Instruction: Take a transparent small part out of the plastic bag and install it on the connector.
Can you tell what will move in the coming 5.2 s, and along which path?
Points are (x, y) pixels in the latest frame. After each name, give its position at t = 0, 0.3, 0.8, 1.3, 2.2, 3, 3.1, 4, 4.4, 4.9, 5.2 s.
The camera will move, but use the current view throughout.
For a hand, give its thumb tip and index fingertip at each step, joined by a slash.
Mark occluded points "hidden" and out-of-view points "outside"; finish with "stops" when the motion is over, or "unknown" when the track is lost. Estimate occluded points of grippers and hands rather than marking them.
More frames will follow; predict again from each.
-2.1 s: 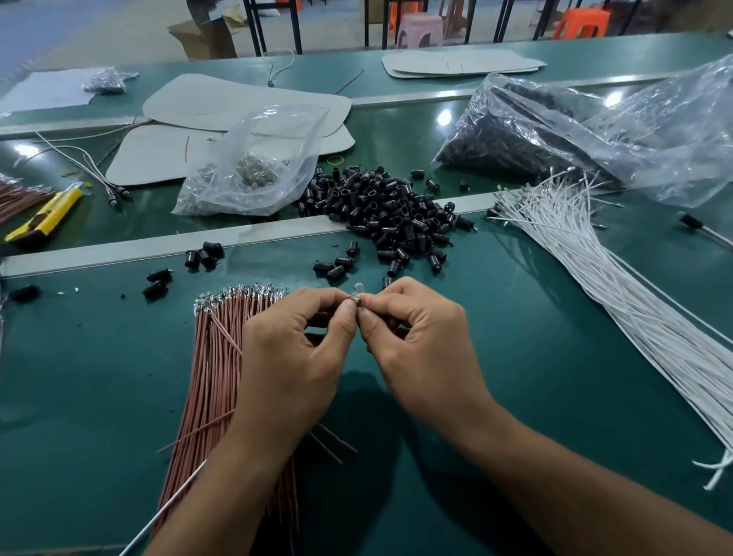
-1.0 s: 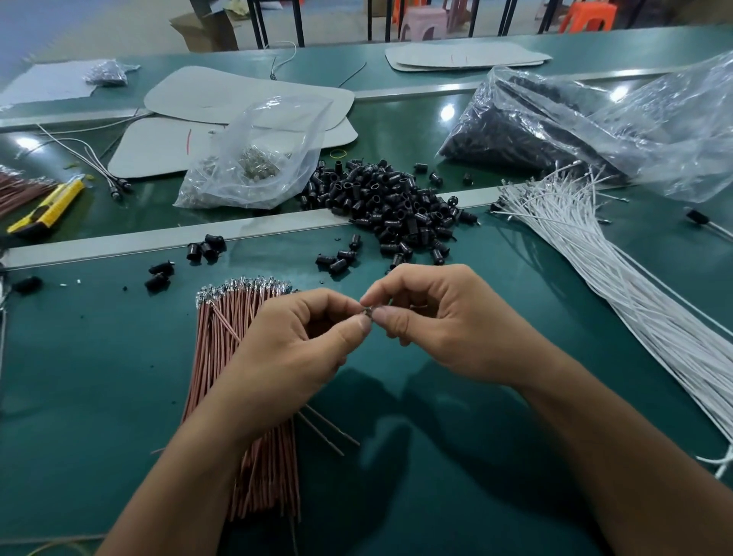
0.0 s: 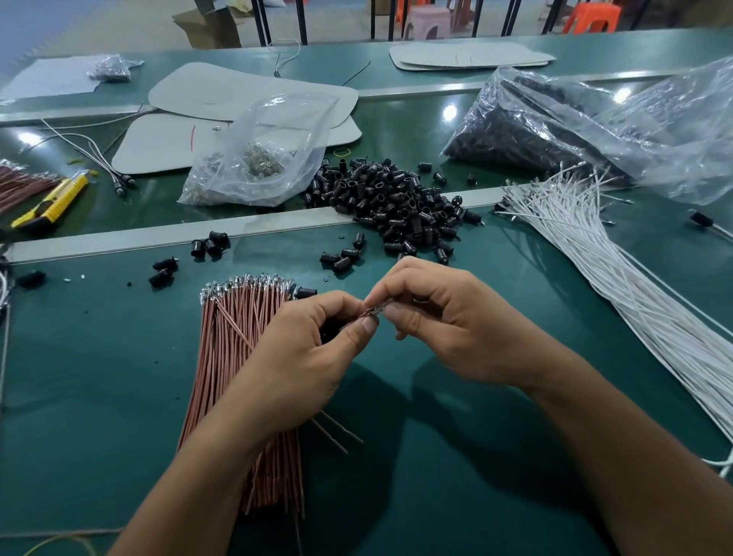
black connector with white and brown wires: (330, 329) (330, 327) (329, 328) (328, 328) (329, 325) (336, 326) (334, 325) (331, 323) (335, 321) (369, 302) (369, 299)
small transparent bulb: (373, 310) (375, 305) (374, 305) (374, 307) (373, 304) (377, 306) (376, 304) (375, 301) (379, 300) (404, 275) (397, 282)
left hand: (374, 318)/(381, 331) (375, 314)/(381, 324) (374, 319)/(379, 326) (377, 320)/(384, 327) (376, 314)/(386, 322) (371, 322)/(384, 326) (373, 320)/(385, 325) (372, 305)/(377, 319) (374, 316)/(387, 313) (365, 323)/(366, 311) (361, 311)/(366, 330)
right hand: (383, 308)/(367, 307) (389, 300)/(369, 298) (390, 301)/(370, 300) (386, 300)/(367, 302) (386, 299)/(368, 299) (384, 297)/(377, 298) (388, 295)/(377, 299) (381, 295)/(374, 290) (398, 291)/(383, 294) (422, 267)/(405, 267) (411, 272)/(398, 272)

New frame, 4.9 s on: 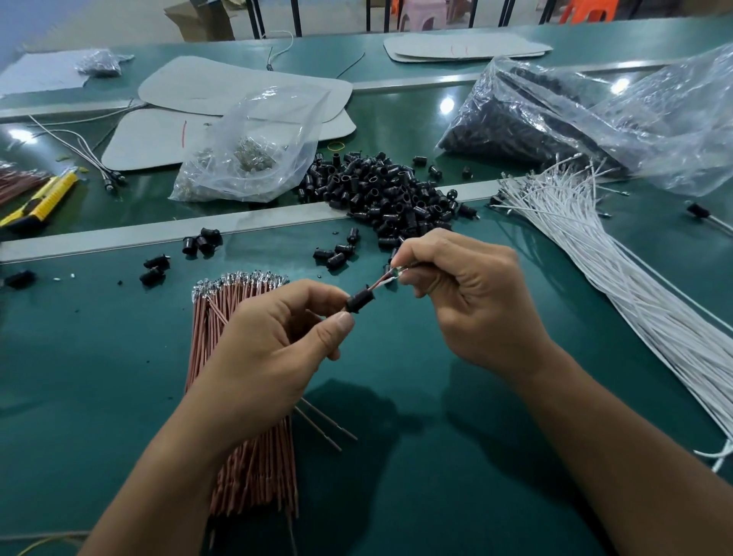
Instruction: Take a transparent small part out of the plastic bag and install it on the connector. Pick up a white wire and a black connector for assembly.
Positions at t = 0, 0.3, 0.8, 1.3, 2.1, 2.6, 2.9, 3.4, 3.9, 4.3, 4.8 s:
black connector with white and brown wires: (360, 300) (359, 297) (363, 303) (360, 298) (378, 267) outside outside (712, 217) (722, 214) stops
small transparent bulb: (397, 272) (390, 279) (379, 295) (383, 283) (391, 259) hidden hidden hidden hidden hidden hidden
white wire: hidden hidden hidden hidden hidden hidden hidden hidden (621, 252) (714, 253) outside
black connector: hidden hidden hidden hidden hidden hidden hidden (393, 274) (393, 274) (397, 258) (386, 290)
left hand: (356, 321)/(358, 309) (352, 309)/(358, 328) (355, 311)/(369, 326) (358, 308)/(377, 285) (363, 288)/(392, 270) (355, 311)/(356, 299) (365, 322)/(351, 322) (303, 342)/(294, 314) (347, 322)/(338, 288) (404, 278)/(409, 267) (406, 305)/(401, 286)
right hand: (415, 263)/(398, 263) (404, 269)/(391, 269) (382, 289)/(375, 286) (374, 293)/(351, 259) (365, 280)/(357, 258) unknown

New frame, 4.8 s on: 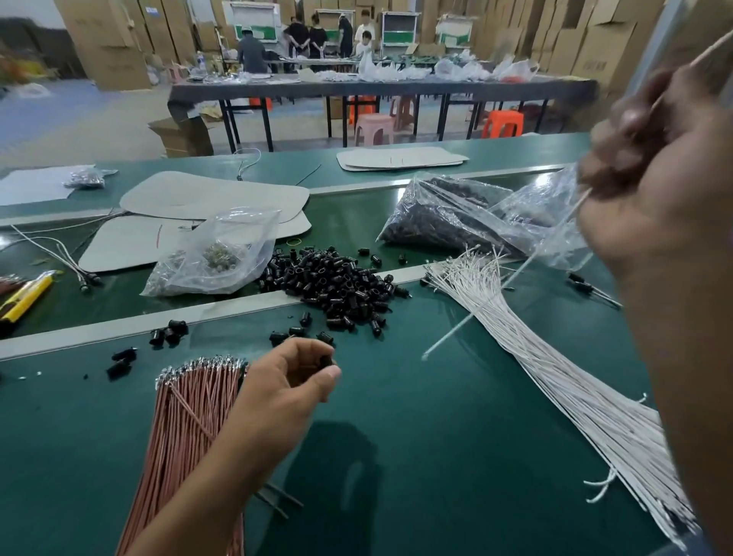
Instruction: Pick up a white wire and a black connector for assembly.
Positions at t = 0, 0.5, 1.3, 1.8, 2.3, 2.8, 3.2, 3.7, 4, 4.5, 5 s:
white wire: (567, 220) (447, 308) (432, 345) (431, 342) (442, 331) (430, 340) (425, 340) (422, 347) (421, 348) (354, 339) (217, 427)
black connector: (324, 363) (307, 367) (280, 372) (274, 379) (279, 353) (291, 356) (302, 360) (311, 367) (319, 374) (357, 339) (318, 369)
left hand: (338, 375)/(334, 359) (371, 420)/(384, 411) (304, 379)/(306, 359) (305, 375)/(313, 363) (277, 361)/(288, 338) (287, 364)/(291, 344) (303, 370)/(304, 349) (305, 368)/(309, 358) (315, 380)/(317, 358) (233, 331)/(235, 348) (325, 370)/(326, 342)
right hand: (657, 77)/(648, 90) (489, 257)/(493, 257) (336, 359)/(336, 365) (336, 359)/(336, 365) (351, 339)/(349, 347) (340, 358)/(340, 368) (341, 354)/(341, 364) (336, 359)/(323, 352) (334, 364)/(320, 348) (354, 339)/(349, 330) (318, 361)/(316, 346)

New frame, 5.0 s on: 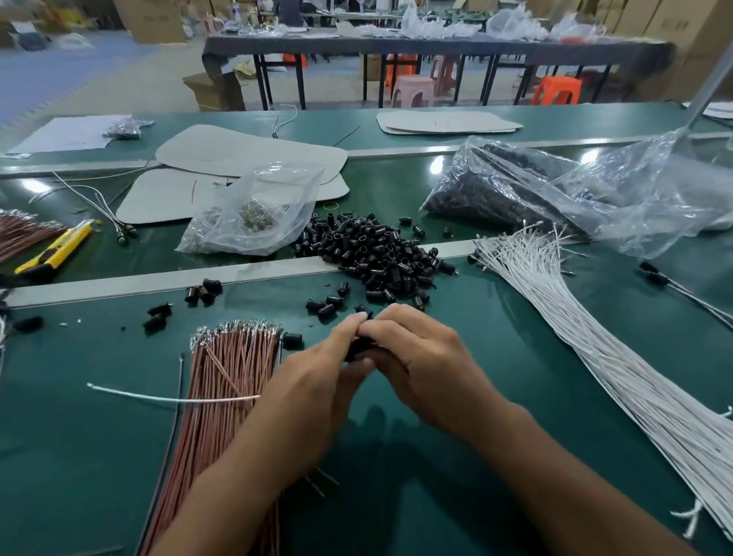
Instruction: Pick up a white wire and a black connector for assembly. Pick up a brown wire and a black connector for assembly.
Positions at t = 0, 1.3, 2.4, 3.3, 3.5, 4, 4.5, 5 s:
white wire: (254, 398) (132, 438) (161, 436) (170, 421) (166, 423) (174, 416) (181, 405) (184, 404)
black connector: (361, 345) (249, 300) (301, 334) (304, 335) (302, 333) (312, 339) (315, 342) (320, 344)
brown wire: hidden (315, 377) (403, 302) (368, 362) (427, 313) (426, 310) (412, 316) (379, 328)
brown wire: hidden (315, 390) (394, 311) (366, 345) stops
left hand: (372, 348)/(372, 317) (263, 299)/(265, 287) (322, 346)/(322, 328) (323, 338)/(320, 324) (318, 341)/(317, 316) (327, 345)/(327, 325) (325, 356)/(330, 332) (330, 353)/(338, 330)
right hand: (363, 338)/(360, 321) (319, 408)/(327, 404) (355, 325)/(353, 335) (362, 358)/(353, 353) (396, 308)/(390, 305) (396, 313)/(388, 311) (390, 314)/(384, 315) (376, 324)/(370, 321)

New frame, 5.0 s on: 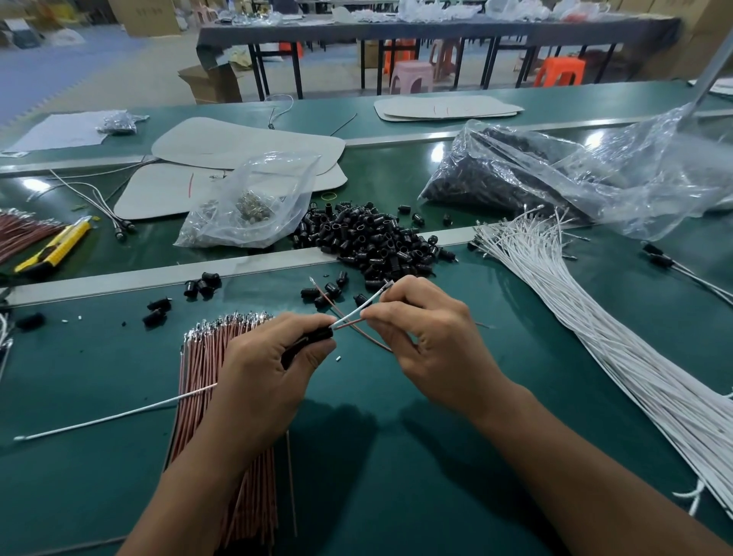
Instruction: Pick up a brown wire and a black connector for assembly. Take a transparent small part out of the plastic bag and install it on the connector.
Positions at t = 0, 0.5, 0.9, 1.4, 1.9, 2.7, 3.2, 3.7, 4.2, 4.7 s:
white wire: (183, 395) (188, 392) (189, 394) (220, 377) (284, 344) (171, 424) (174, 429) (165, 429) (156, 428) (162, 426)
black connector: (318, 334) (322, 334) (328, 336) (339, 345) (377, 310) (326, 348) (332, 355) (324, 347) (316, 339) (318, 341)
brown wire: (378, 316) (377, 318) (361, 327) (381, 344) (330, 315) (208, 414) (210, 414) (229, 408) stops
clear plastic bag of transparent parts: (246, 205) (246, 205) (246, 205) (246, 205) (246, 205) (246, 205) (246, 205) (246, 205) (231, 215) (231, 212)
left hand: (329, 342)/(336, 319) (334, 339)/(339, 313) (335, 336)/(350, 316) (344, 355)/(341, 345) (279, 317)/(285, 328) (337, 344)/(340, 346) (342, 360)/(352, 346) (342, 344)/(354, 342) (325, 328)/(332, 335) (331, 331)/(335, 341)
right hand: (374, 312)/(368, 310) (375, 309)/(371, 311) (371, 314)/(375, 318) (354, 340)/(355, 333) (385, 308)/(377, 301) (357, 333)/(353, 330) (351, 344)/(347, 341) (261, 162)/(246, 163) (277, 207)/(273, 214) (254, 201)/(268, 212)

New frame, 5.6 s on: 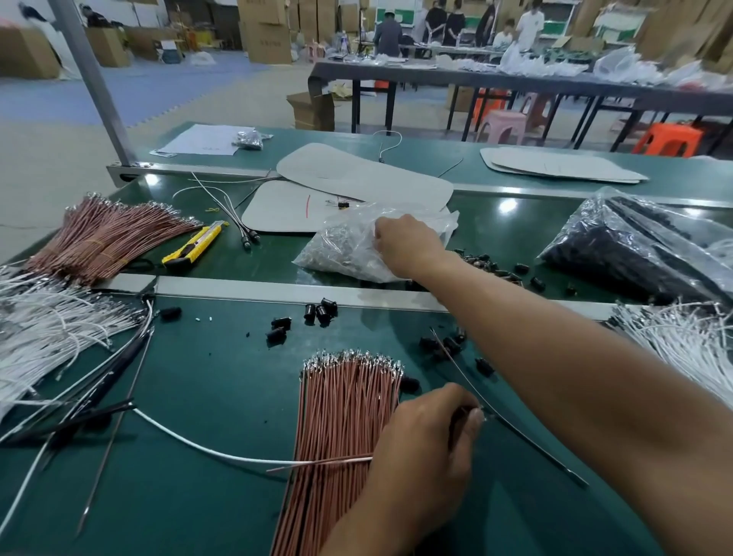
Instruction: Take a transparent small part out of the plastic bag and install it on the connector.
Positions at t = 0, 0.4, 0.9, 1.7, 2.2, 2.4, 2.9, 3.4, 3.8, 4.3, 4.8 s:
white wire: (292, 463) (295, 464) (294, 467) (303, 469) (305, 471) (305, 468) (309, 465) (322, 479) (329, 485) (329, 485) (327, 491)
black connector: (460, 417) (451, 413) (455, 421) (456, 427) (459, 438) (462, 441) (463, 440) (477, 438) (482, 440) (484, 440) (481, 450)
brown wire: (353, 459) (353, 459) (359, 461) (360, 460) (364, 459) (366, 455) (369, 454) (365, 477) (370, 482) (370, 481) (361, 489)
small transparent bulb: hidden (407, 242) (493, 419) (498, 421) (500, 425) (500, 424) (500, 415) (500, 387) (505, 386) (510, 389) (517, 400)
left hand: (486, 410)/(482, 418) (475, 400)/(480, 408) (481, 416)/(496, 419) (486, 421)/(502, 414) (492, 423)/(500, 422) (496, 427)/(499, 424) (503, 423)/(508, 413) (492, 401)/(502, 404) (501, 399)/(504, 400) (498, 405)/(511, 399) (505, 416)/(512, 413)
right hand: (387, 240)/(384, 236) (407, 236)/(406, 238) (498, 423)/(495, 416) (501, 416)/(502, 406) (504, 419)/(502, 414) (507, 420)/(498, 414) (507, 417)/(496, 408) (500, 406)/(498, 401) (513, 417)/(508, 401) (504, 406)/(502, 405) (508, 420)/(509, 416)

